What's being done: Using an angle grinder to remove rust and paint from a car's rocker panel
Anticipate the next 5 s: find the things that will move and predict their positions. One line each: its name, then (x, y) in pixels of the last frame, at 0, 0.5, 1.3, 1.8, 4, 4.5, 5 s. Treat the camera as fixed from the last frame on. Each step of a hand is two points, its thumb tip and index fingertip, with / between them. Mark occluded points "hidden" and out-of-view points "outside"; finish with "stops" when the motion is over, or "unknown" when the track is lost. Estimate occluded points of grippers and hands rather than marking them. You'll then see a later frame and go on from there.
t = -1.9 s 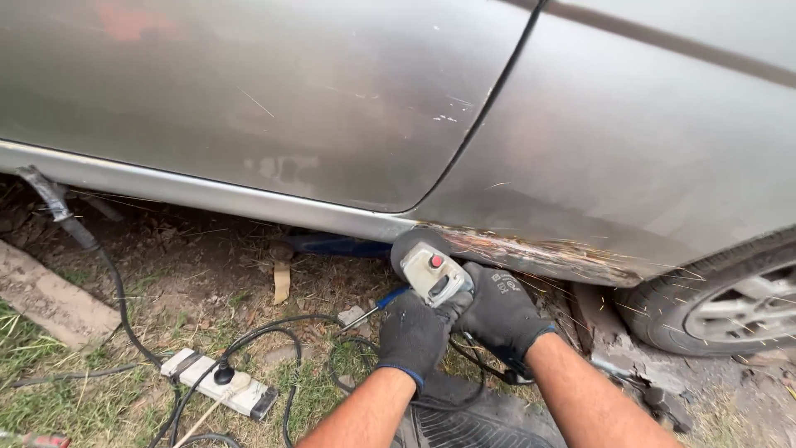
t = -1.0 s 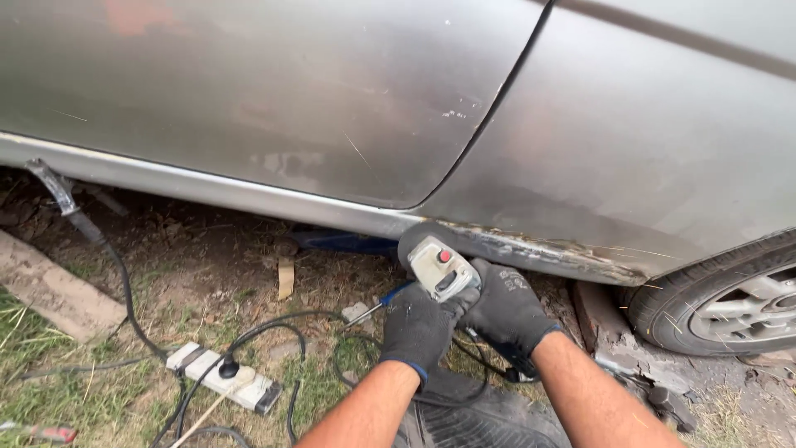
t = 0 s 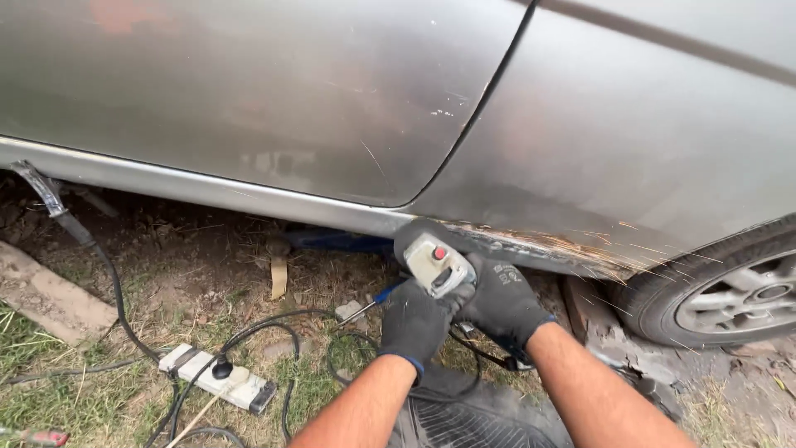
blue and silver angle grinder: (453, 286) (455, 285) (463, 302) (717, 413) hidden hidden (701, 438)
left hand: (469, 289)/(454, 287) (469, 291)/(450, 293) (450, 323)/(440, 313) (501, 431)/(478, 420) (388, 390)/(401, 394) (404, 398)/(397, 394) (432, 400)/(414, 389)
right hand: (447, 303)/(456, 281) (448, 309)/(457, 283) (444, 328)/(458, 295) (687, 366)/(662, 357) unknown

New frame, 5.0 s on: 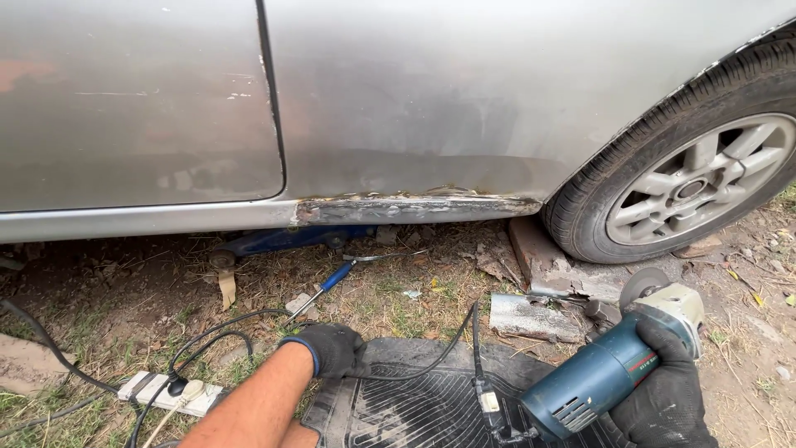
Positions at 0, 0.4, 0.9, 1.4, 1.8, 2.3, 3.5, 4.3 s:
blue and silver angle grinder: (622, 352) (585, 300) (390, 290) (370, 279) (366, 282) (362, 278) (408, 279) (415, 280)
left hand: (370, 375)/(353, 369) (479, 388)/(453, 322) (391, 281)/(380, 291) (371, 268)/(363, 273) (366, 269)/(356, 275) (355, 286)/(348, 286) (397, 276)/(395, 288) (415, 274)/(404, 283)
right hand: (641, 399)/(629, 379) (546, 323)/(555, 302) (381, 288)/(399, 276) (362, 277)/(376, 269) (358, 281)/(368, 270) (357, 282)/(371, 269) (394, 284)/(413, 269) (398, 288)/(415, 267)

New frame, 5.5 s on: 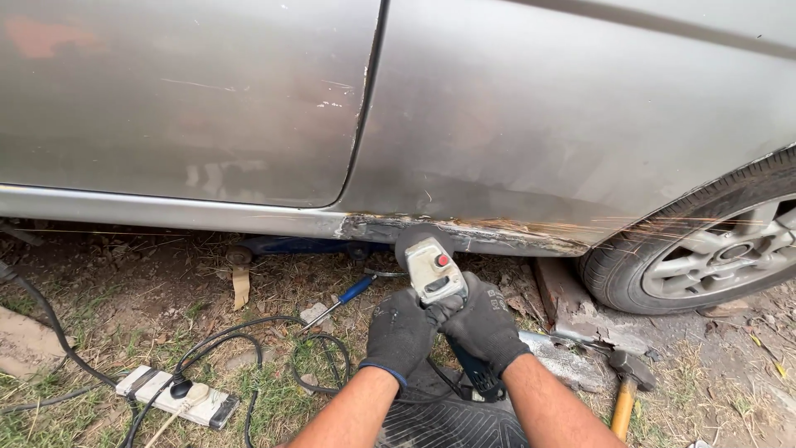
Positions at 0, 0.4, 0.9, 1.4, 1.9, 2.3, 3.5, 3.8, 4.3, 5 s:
blue and silver angle grinder: (446, 304) (444, 308) (427, 305) (436, 304) (428, 305) (430, 302) (435, 304) (435, 299) (426, 298) (415, 304)
left hand: (450, 302)/(433, 307) (446, 303)/(422, 303) (428, 296)/(402, 299) (443, 300)/(428, 299) (439, 299)/(411, 305) (415, 296)/(408, 301) (426, 304)/(413, 306) (426, 309)/(411, 309) (425, 297)/(410, 316) (418, 296)/(400, 297)
right hand: (430, 313)/(446, 291) (435, 324)/(436, 292) (405, 315)/(421, 284) (422, 320)/(432, 287) (411, 317)/(416, 288) (413, 315)/(422, 287) (407, 319)/(426, 288) (405, 318)/(421, 290) (398, 320)/(422, 294) (399, 318)/(406, 287)

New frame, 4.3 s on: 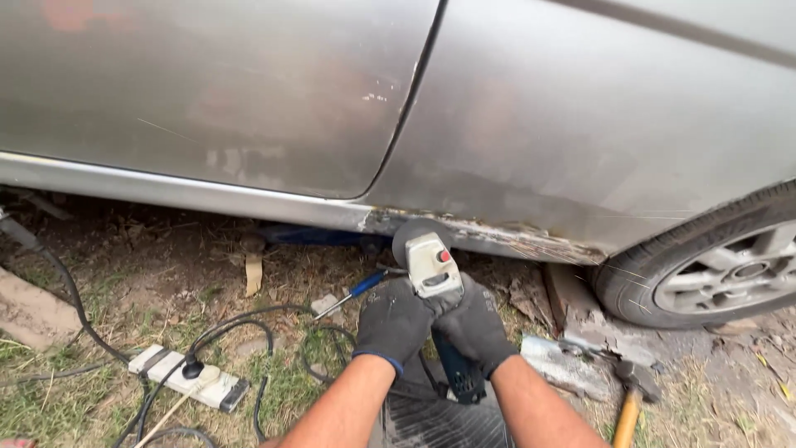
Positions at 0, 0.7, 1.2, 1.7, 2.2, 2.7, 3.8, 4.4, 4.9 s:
blue and silver angle grinder: (442, 297) (430, 303) (425, 299) (424, 299) (424, 299) (423, 295) (417, 290) (412, 293) (420, 294)
left hand: (441, 297)/(425, 315) (434, 295)/(416, 296) (434, 295)/(409, 304) (414, 298)/(402, 307) (411, 298)/(402, 305) (426, 286)/(408, 294) (399, 287)/(393, 299) (403, 289)/(390, 299) (411, 291)/(401, 294)
right hand: (413, 317)/(436, 294) (413, 316)/(420, 285) (397, 315)/(423, 296) (398, 323)/(417, 293) (397, 318)/(419, 293) (404, 317)/(416, 286) (391, 309)/(412, 283) (392, 313)/(412, 288) (395, 319)/(417, 292)

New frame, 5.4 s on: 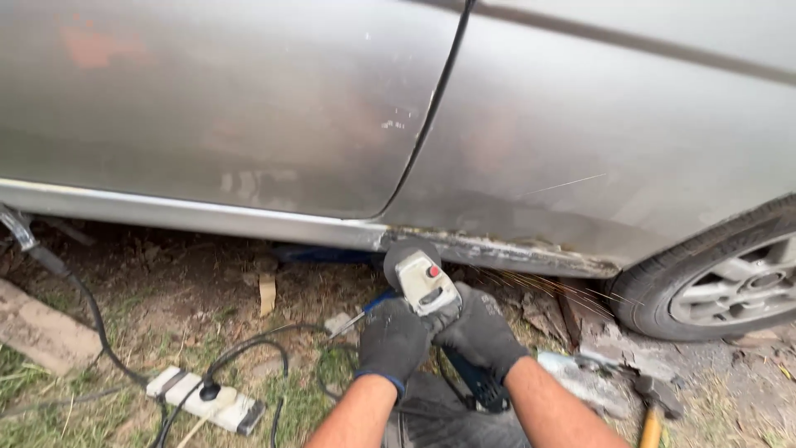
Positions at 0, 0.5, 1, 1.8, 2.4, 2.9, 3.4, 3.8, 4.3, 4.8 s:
blue and silver angle grinder: (442, 315) (449, 313) (455, 311) (465, 310) (469, 314) (478, 320) (481, 318) (485, 322) (491, 329) (518, 341)
left hand: (440, 309)/(426, 316) (449, 310)/(435, 313) (460, 305)/(443, 311) (467, 311)/(448, 315) (475, 307)/(455, 315) (484, 313)/(465, 313) (489, 314)/(468, 317) (481, 320)/(462, 322) (504, 325)/(479, 327) (541, 429)/(499, 374)
right hand: (426, 336)/(434, 299) (436, 327)/(438, 292) (436, 331)/(443, 296) (448, 333)/(454, 298) (449, 331)/(454, 297) (459, 328)/(458, 290) (461, 334)/(462, 298) (470, 342)/(471, 308) (481, 350)/(478, 321) (496, 360)/(499, 347)

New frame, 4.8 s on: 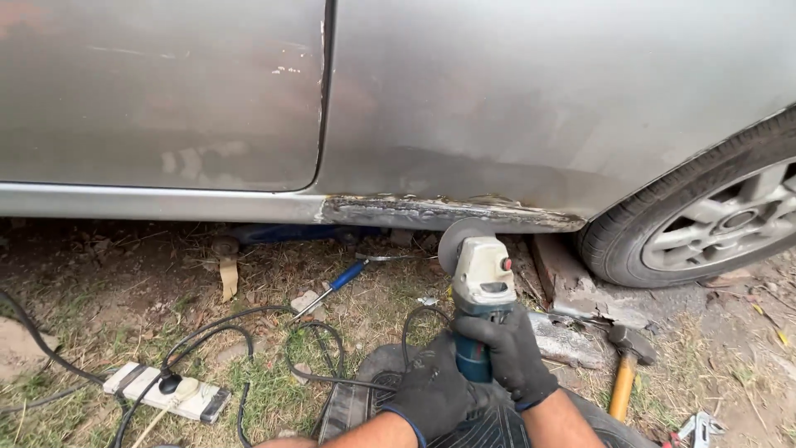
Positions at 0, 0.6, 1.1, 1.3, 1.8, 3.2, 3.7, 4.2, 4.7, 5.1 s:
blue and silver angle grinder: (479, 305) (435, 305) (436, 302) (446, 303) (484, 286) (480, 286) (480, 283) (475, 285) (477, 286) (480, 279)
left hand: (503, 392)/(464, 340) outside/(440, 410) (473, 380)/(457, 339) (491, 336)/(478, 312) (507, 307)/(490, 298) (517, 314)/(478, 293) (506, 305)/(486, 290) (509, 314)/(479, 292) (508, 310)/(487, 294) (510, 309)/(486, 292)
right hand: (456, 327)/(460, 313) (422, 342)/(431, 307) (448, 391)/(454, 310) (459, 374)/(471, 315) (477, 348)/(495, 325) (471, 349)/(491, 329) (472, 346)/(492, 323) (467, 348)/(488, 328) (467, 347)/(485, 317) (470, 346)/(487, 323)

